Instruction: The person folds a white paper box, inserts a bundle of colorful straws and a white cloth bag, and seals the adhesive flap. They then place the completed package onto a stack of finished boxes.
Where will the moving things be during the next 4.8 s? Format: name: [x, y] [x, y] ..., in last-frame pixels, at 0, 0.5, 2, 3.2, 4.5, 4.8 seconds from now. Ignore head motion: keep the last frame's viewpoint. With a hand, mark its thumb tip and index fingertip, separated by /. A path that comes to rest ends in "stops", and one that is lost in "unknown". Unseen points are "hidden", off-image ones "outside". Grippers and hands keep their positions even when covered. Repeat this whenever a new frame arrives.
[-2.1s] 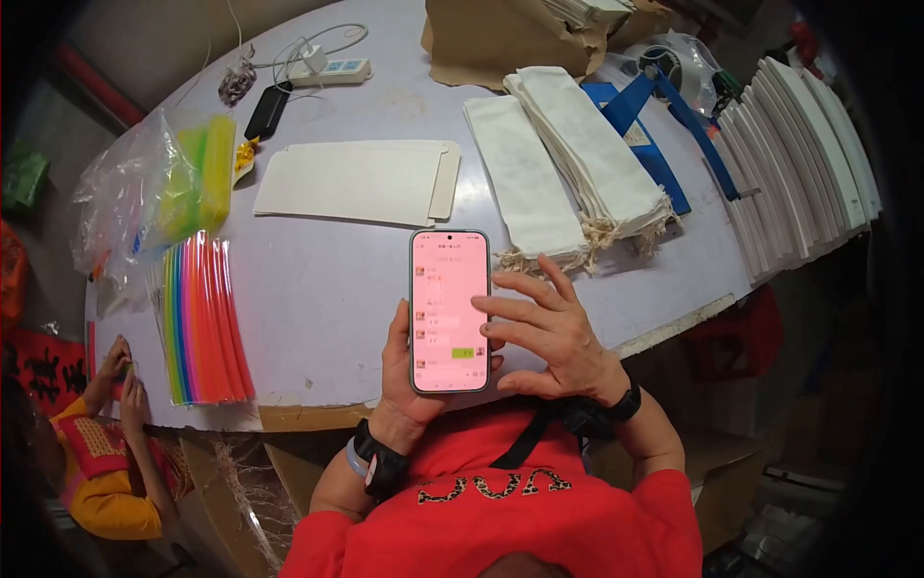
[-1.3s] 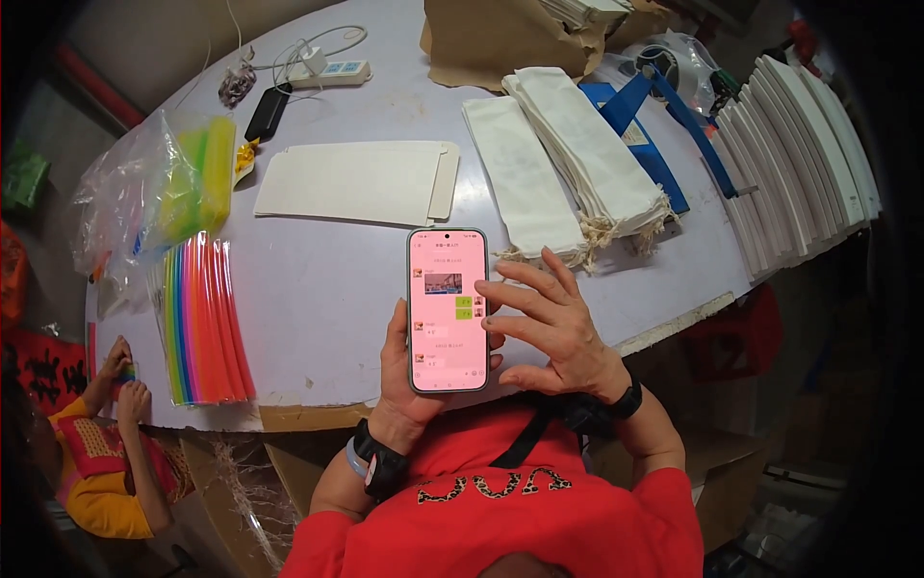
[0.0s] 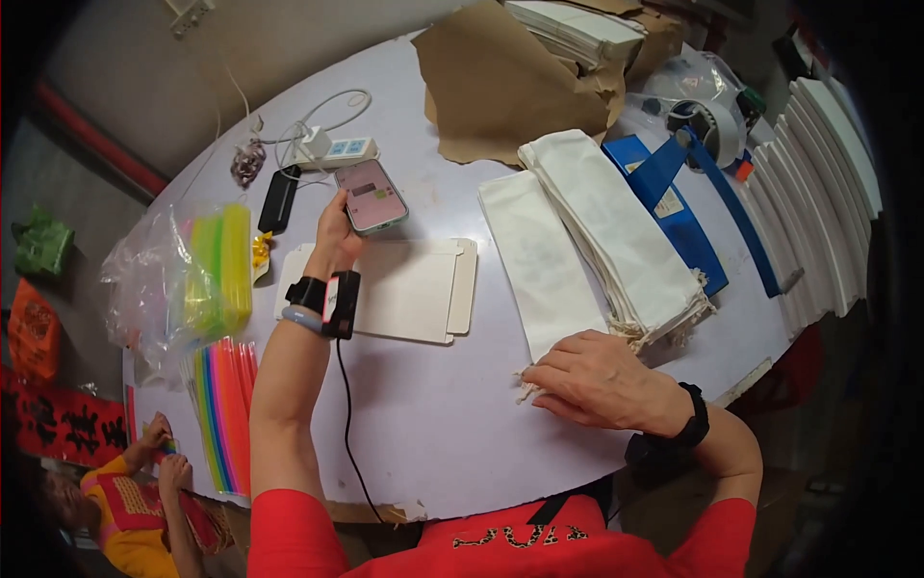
white paper box: [387, 290] [387, 290] [388, 295] [495, 533] [473, 440] [463, 476]
left hand: [342, 183]/[364, 180] [345, 217]/[324, 213] [297, 310]/[253, 276] [487, 528]/[479, 518] [477, 471]/[485, 442] [454, 456]/[447, 445]
right hand: [543, 400]/[538, 379] [472, 318]/[467, 294] [505, 288]/[494, 285] [543, 517]/[565, 506] [497, 457]/[511, 401] [512, 455]/[524, 412]

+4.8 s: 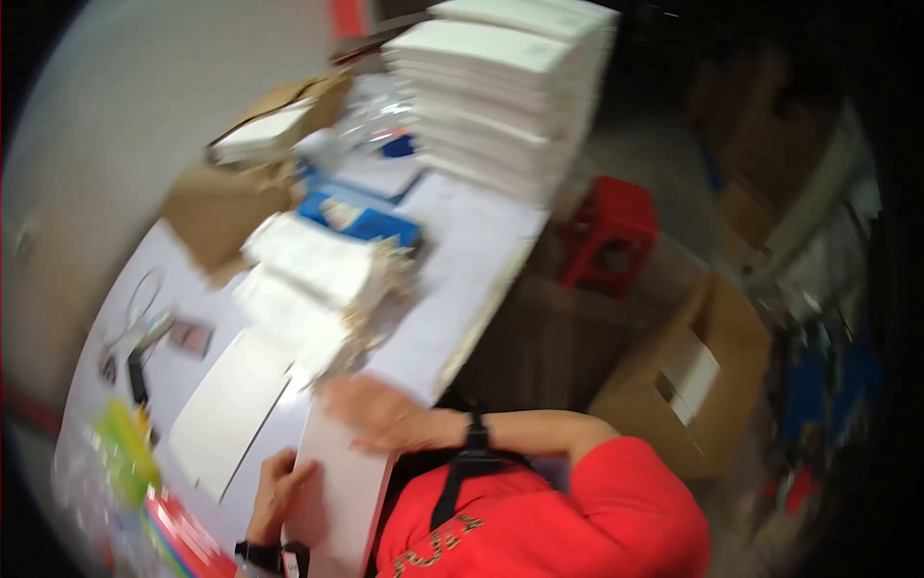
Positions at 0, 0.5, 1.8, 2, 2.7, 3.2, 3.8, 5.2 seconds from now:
white paper box: [339, 484] [201, 450] [212, 463] [218, 469] [210, 467] [204, 459] [257, 448] [229, 443]
left hand: [315, 468]/[311, 466] [172, 492]/[139, 487] [199, 478]/[177, 474] [201, 478]/[182, 472] [198, 485]/[184, 473] [192, 483]/[182, 475] [182, 489]/[171, 478] [186, 455]/[174, 447]
right hand: [356, 446]/[330, 407] [233, 385]/[184, 306] [243, 419]/[229, 407] [243, 431]/[230, 407] [225, 425]/[212, 407] [231, 440]/[217, 411] [277, 232]/[268, 210] [388, 298]/[390, 275]

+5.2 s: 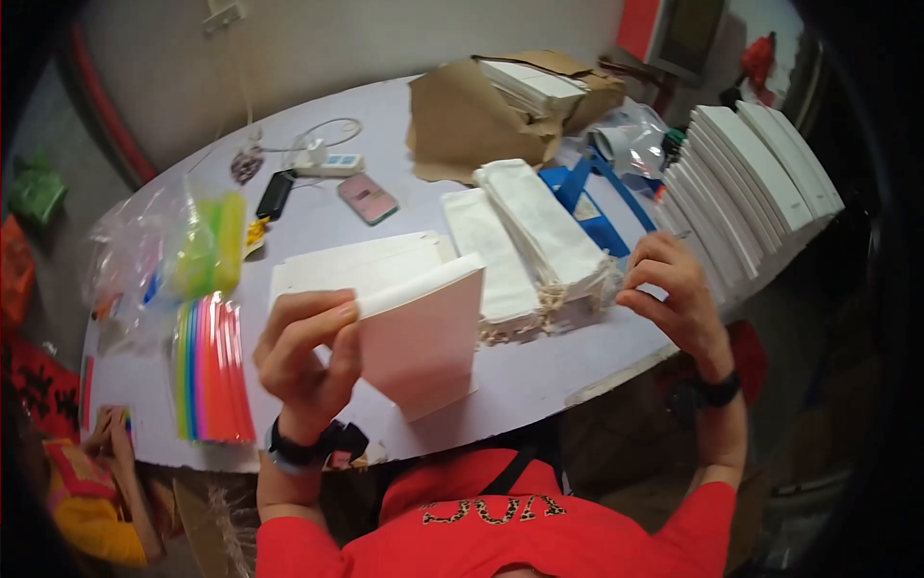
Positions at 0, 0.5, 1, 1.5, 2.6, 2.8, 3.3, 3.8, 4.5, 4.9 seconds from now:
white paper box: [423, 340] [392, 362] [369, 365] [362, 366] [377, 356] [386, 358] [395, 350] [393, 352] [397, 340] [395, 360]
strip of clear tape: [618, 282] [410, 348] [370, 325] [381, 327] [387, 313] [393, 305] [392, 284] [392, 287] [372, 245] [373, 299]
left hand: [351, 319]/[347, 304] [350, 313]/[348, 295] [340, 308]/[346, 283] [316, 346]/[344, 276] [381, 350]/[346, 279] [385, 347]/[346, 283] [382, 335]/[347, 287] [381, 329]/[347, 287] [378, 308]/[351, 281] [369, 325]/[376, 305]
right hand: [620, 306]/[634, 290] [460, 341]/[454, 328] [416, 321]/[403, 307] [424, 319]/[419, 293] [424, 306]/[424, 287] [426, 292]/[426, 273] [424, 281]/[420, 259] [422, 281]/[413, 258] [408, 247]/[409, 218] [406, 291]/[406, 272]

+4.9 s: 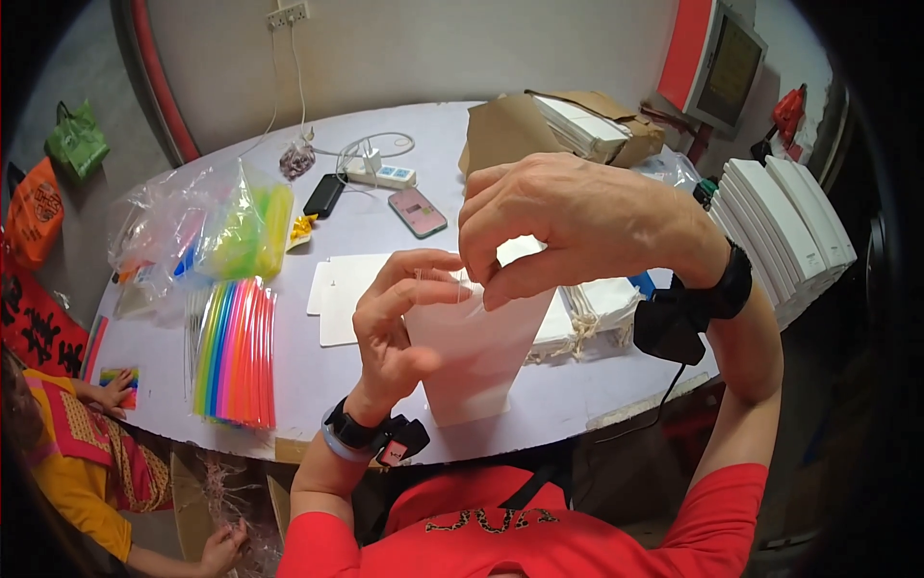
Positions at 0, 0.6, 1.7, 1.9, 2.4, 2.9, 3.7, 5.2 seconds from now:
white paper box: [474, 351] [481, 342] [478, 332] [479, 337] [483, 350] [490, 363] [412, 337] [404, 362]
pack of colorful straws: [237, 353] [237, 353] [237, 353] [237, 353] [237, 353] [237, 353] [237, 353] [544, 387]
white cloth drawstring bag: hidden [513, 253] [513, 253] [513, 253] [513, 253] [513, 253] hidden [511, 278]
strip of clear tape: [468, 292] [479, 269] [467, 278] [473, 280] [471, 313] hidden hidden hidden
left hand: [457, 315]/[462, 300] [452, 307]/[460, 294] [466, 327]/[457, 279] [474, 308]/[453, 281] [463, 324]/[425, 265] [460, 356]/[452, 309] [266, 307]/[264, 292] [487, 227]/[485, 221]
right hand: [499, 288]/[501, 273] [529, 211]/[512, 185] [494, 280]/[504, 266] [493, 273]/[508, 260] [489, 295]/[530, 285] [522, 300]/[534, 278] [436, 298]/[425, 286] [589, 375]/[579, 354]

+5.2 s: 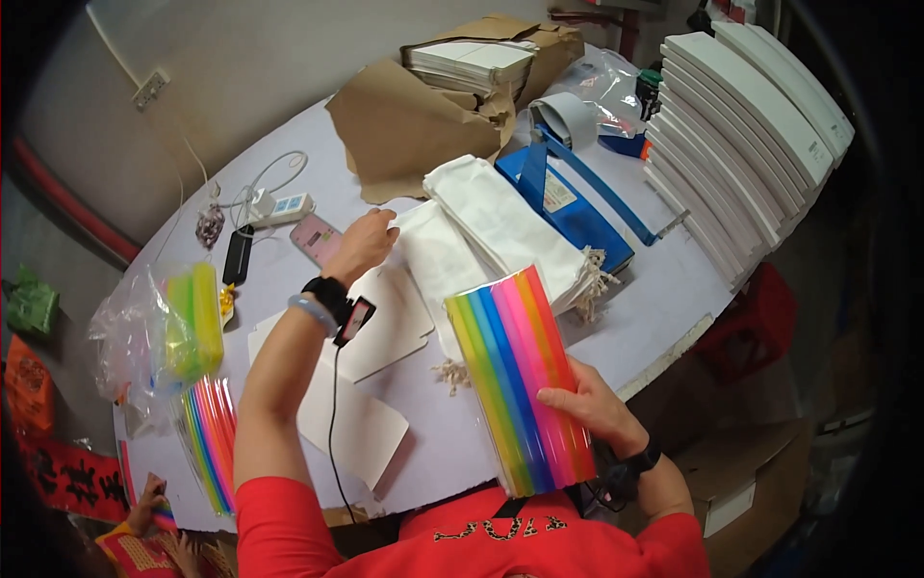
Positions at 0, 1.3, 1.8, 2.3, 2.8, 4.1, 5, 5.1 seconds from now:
white paper box: [341, 412] [341, 412] [341, 412] [341, 412] [329, 401] [323, 455] [314, 484] [305, 481]
pack of colorful straws: [520, 379] [431, 377] [450, 407] [471, 402] [499, 401] [597, 432] [548, 286] [538, 281]
white cloth drawstring bag: [440, 275] [297, 347] [347, 438] [368, 419] [437, 365] [581, 363] [322, 482] [316, 471]
left hand: [393, 228]/[391, 221] [265, 320]/[282, 324] [342, 432]/[335, 392] [357, 411]/[334, 362] [378, 500]/[361, 458] [322, 484]/[309, 470] [303, 477]/[285, 450] [291, 466]/[271, 439]
right hand: [539, 393]/[527, 361] [445, 396]/[428, 377] [423, 444]/[432, 421] [377, 402]/[403, 375] [459, 370]/[471, 369] [617, 396]/[627, 355] [259, 505]/[205, 450] [253, 481]/[202, 424]

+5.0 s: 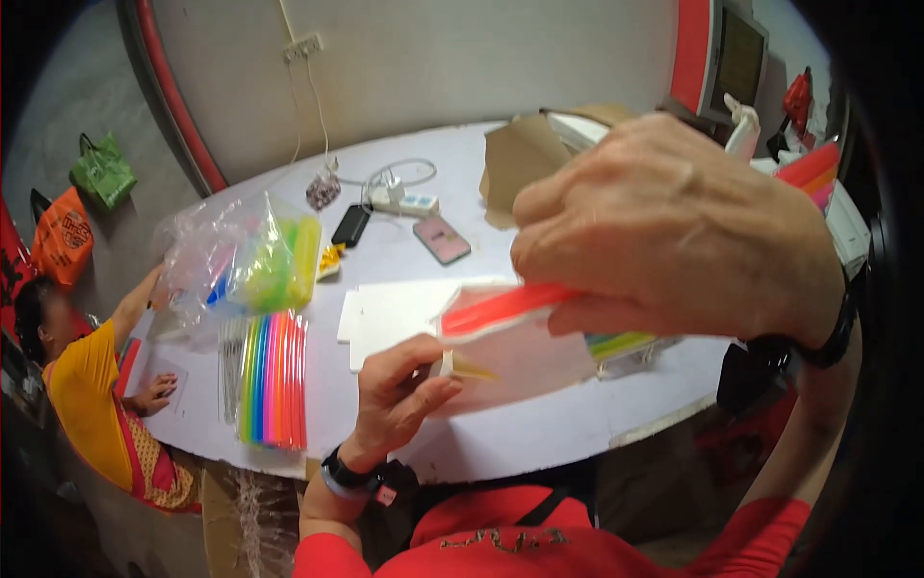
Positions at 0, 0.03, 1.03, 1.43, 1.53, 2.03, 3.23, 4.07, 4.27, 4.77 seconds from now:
white paper box: [469, 383] [464, 377] [308, 396] [308, 396] [308, 396] [308, 396] [411, 377] [442, 400] [400, 394] [283, 514]
pack of colorful straws: [635, 303] [626, 294] [564, 428] [515, 435] [510, 434] [495, 436] [570, 403] [577, 418] [576, 403] [580, 302]
white cloth drawstring bag: [520, 354] [512, 345] [523, 379] [479, 381] [472, 381] [469, 381] [539, 362] [521, 424] [521, 418] [524, 347]
left hand: [452, 381]/[455, 349] [445, 368]/[446, 336] [463, 326]/[461, 323] [475, 369]/[473, 369] [470, 371]/[468, 368] [472, 387]/[466, 368] [428, 361]/[411, 336] [468, 403]/[466, 396] [476, 402]/[472, 387] [522, 348]/[510, 312]
right hand: [564, 300]/[576, 245] [556, 290]/[566, 238] [551, 366]/[543, 368] [509, 371]/[504, 368] [501, 365]/[495, 360] [500, 389]/[484, 377] [567, 367]/[565, 369] [547, 415]/[558, 402] [551, 404]/[560, 386] [571, 306]/[563, 257]

